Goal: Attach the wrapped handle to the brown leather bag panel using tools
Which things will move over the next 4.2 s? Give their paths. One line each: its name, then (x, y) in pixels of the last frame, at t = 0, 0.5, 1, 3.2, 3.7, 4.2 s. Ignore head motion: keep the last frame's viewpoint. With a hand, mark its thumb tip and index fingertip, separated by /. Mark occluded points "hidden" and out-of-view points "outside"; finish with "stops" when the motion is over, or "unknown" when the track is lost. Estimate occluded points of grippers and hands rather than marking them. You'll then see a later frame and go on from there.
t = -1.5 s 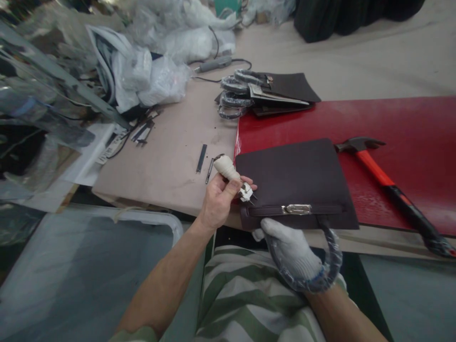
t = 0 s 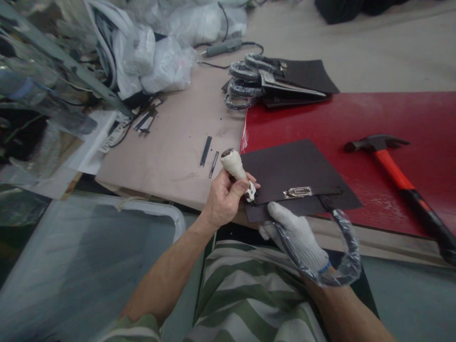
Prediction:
brown leather bag panel with wrapped handle: (296, 181) (296, 179) (302, 164) (296, 161) stops
claw hammer with red and black handle: (406, 188) (406, 188) (406, 188) (404, 194) hidden (358, 210)
pronged punch with white taped handle: (238, 171) (238, 176) (242, 163) (251, 180) (259, 177) (258, 182)
left hand: (251, 177)/(250, 177) (251, 185)/(250, 179) (255, 171)/(253, 168) (264, 185)/(263, 178) (263, 186)/(264, 180) (262, 187)/(264, 181)
right hand: (268, 202)/(269, 218) (265, 196)/(265, 211) (264, 182)/(265, 186) (385, 189)/(387, 191) (437, 185)/(404, 183) (357, 209)/(360, 208)

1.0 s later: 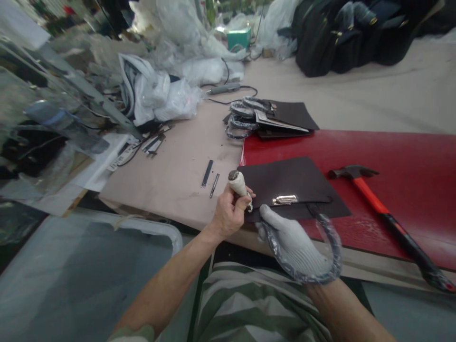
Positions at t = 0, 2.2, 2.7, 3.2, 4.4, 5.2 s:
brown leather bag panel with wrapped handle: (291, 189) (285, 186) (285, 186) (285, 186) (283, 188) (265, 208)
claw hammer with red and black handle: (383, 213) (378, 216) outside (332, 229) (373, 218) (373, 218)
pronged punch with white taped handle: (239, 186) (248, 201) (255, 199) (254, 204) (239, 203) (266, 183)
left hand: (251, 194)/(249, 191) (259, 207)/(258, 200) (258, 207)/(259, 202) (258, 208)/(259, 203) (251, 207)/(249, 202) (278, 188)/(279, 190)
right hand: (259, 204)/(260, 207) (364, 212)/(367, 214) (376, 212)/(362, 208) (334, 230)/(338, 229) (319, 203)/(310, 201) (290, 227)/(283, 221)

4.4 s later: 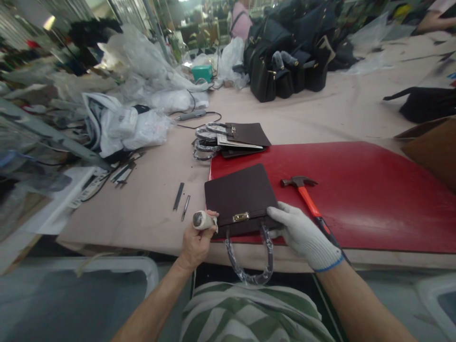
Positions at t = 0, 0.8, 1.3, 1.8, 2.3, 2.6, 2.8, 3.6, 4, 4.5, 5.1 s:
brown leather bag panel with wrapped handle: (240, 201) (224, 223) (220, 220) (220, 217) (221, 217) (221, 217) (221, 216) (209, 210) stops
claw hammer with red and black handle: (316, 215) (316, 215) (316, 215) (316, 215) (316, 215) (316, 215) (316, 215) (316, 215) (314, 219) (315, 236) (321, 214)
pronged punch with white taped handle: (204, 221) (218, 201) (214, 204) (215, 202) (217, 201) (222, 201) (223, 202) (233, 217) (234, 215) (236, 215) (237, 217)
left hand: (214, 224)/(213, 219) (227, 205)/(233, 205) (222, 211)/(228, 209) (227, 210)/(230, 208) (230, 207)/(232, 207) (235, 211)/(236, 208) (236, 213)/(237, 210) (238, 223)/(238, 217) stops
right hand: (265, 211)/(263, 209) (243, 238)/(241, 232) (236, 232)/(233, 226) (236, 229)/(234, 225) (238, 238)/(239, 237) (241, 232)/(242, 234) (240, 233)/(241, 234) (280, 223)/(280, 218) (305, 215)/(309, 214) (291, 234)/(303, 231) (307, 208)/(319, 227)

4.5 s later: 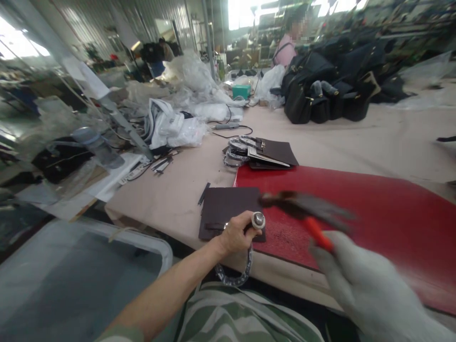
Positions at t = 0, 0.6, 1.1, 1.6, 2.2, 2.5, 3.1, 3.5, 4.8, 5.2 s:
brown leather bag panel with wrapped handle: (231, 211) (231, 211) (230, 211) (232, 213) (241, 216) (261, 228) (267, 224) (261, 221) stops
claw hammer with red and black handle: (338, 255) (346, 242) (341, 238) stops
pronged punch with white taped handle: (258, 221) (259, 224) (253, 217) (181, 195) (184, 199) stops
left hand: (258, 230)/(260, 226) (260, 231)/(261, 225) (259, 223)/(257, 219) (181, 199)/(176, 205) (220, 215)/(218, 215) (234, 226)/(230, 226) (237, 225)/(233, 213) (241, 235)/(241, 236) (221, 221)/(230, 219) (201, 194)/(199, 196)
right hand: (315, 245)/(326, 248) (331, 232)/(342, 254) (256, 234)/(255, 220) (257, 233)/(257, 221) (270, 256)/(254, 262) (269, 267)/(262, 256) (264, 240)/(259, 242) (285, 262)/(284, 267) (271, 245)/(269, 226) (268, 243)/(267, 222)

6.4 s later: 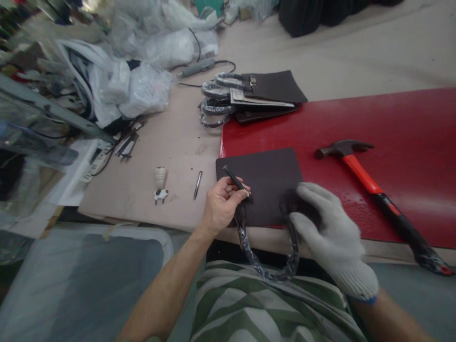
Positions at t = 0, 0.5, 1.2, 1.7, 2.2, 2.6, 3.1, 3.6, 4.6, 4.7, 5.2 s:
brown leather bag panel with wrapped handle: (261, 188) (261, 188) (261, 188) (266, 199) (262, 200) (263, 201) (264, 201) (262, 201) (263, 199) (263, 199) (251, 186)
flat dark metal chisel: (237, 182) (243, 194) (239, 200) (234, 200) (231, 202) (230, 203) (229, 207) (236, 215) (235, 206) (235, 205) (236, 187)
left hand: (249, 191)/(240, 183) (253, 204)/(248, 196) (253, 213)/(244, 203) (250, 210)/(240, 200) (246, 212)/(236, 202) (246, 212)/(236, 203) (244, 218)/(235, 209) (245, 224)/(246, 219) (248, 217)/(245, 211) (249, 216)/(246, 210) (245, 199)/(245, 195)
right hand: (296, 213)/(296, 193) (329, 245)/(329, 236) (265, 246)/(252, 253) (256, 228)/(250, 253) (256, 231)/(254, 259) (254, 238)/(256, 261) (253, 240)/(254, 261) (244, 241)/(250, 260) (246, 234)/(249, 254) (245, 232)/(248, 251) (238, 237)/(234, 236)

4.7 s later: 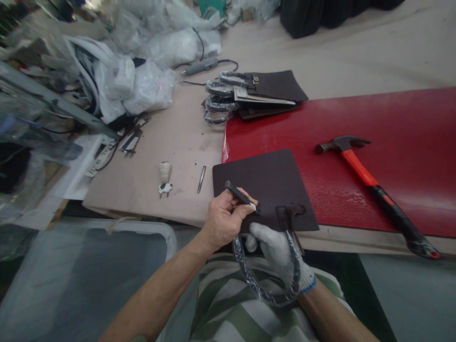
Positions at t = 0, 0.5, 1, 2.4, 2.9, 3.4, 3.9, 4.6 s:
brown leather bag panel with wrapped handle: (266, 192) (254, 180) (250, 181) stops
claw hammer with red and black handle: (373, 186) (373, 186) (373, 186) hidden (292, 186) stops
flat dark metal chisel: (241, 195) (241, 179) (246, 185) (250, 193) (256, 202) (230, 191) (231, 191) (234, 194)
left hand: (253, 206)/(250, 201) (249, 191)/(249, 187) (251, 195)/(253, 192) (254, 198)/(256, 194) (256, 203)/(260, 200) (237, 195)/(238, 190) (238, 195)/(240, 191) (241, 197)/(245, 195)
right hand: (249, 223)/(251, 241) (242, 226)/(238, 227) (362, 207)/(370, 199) unknown

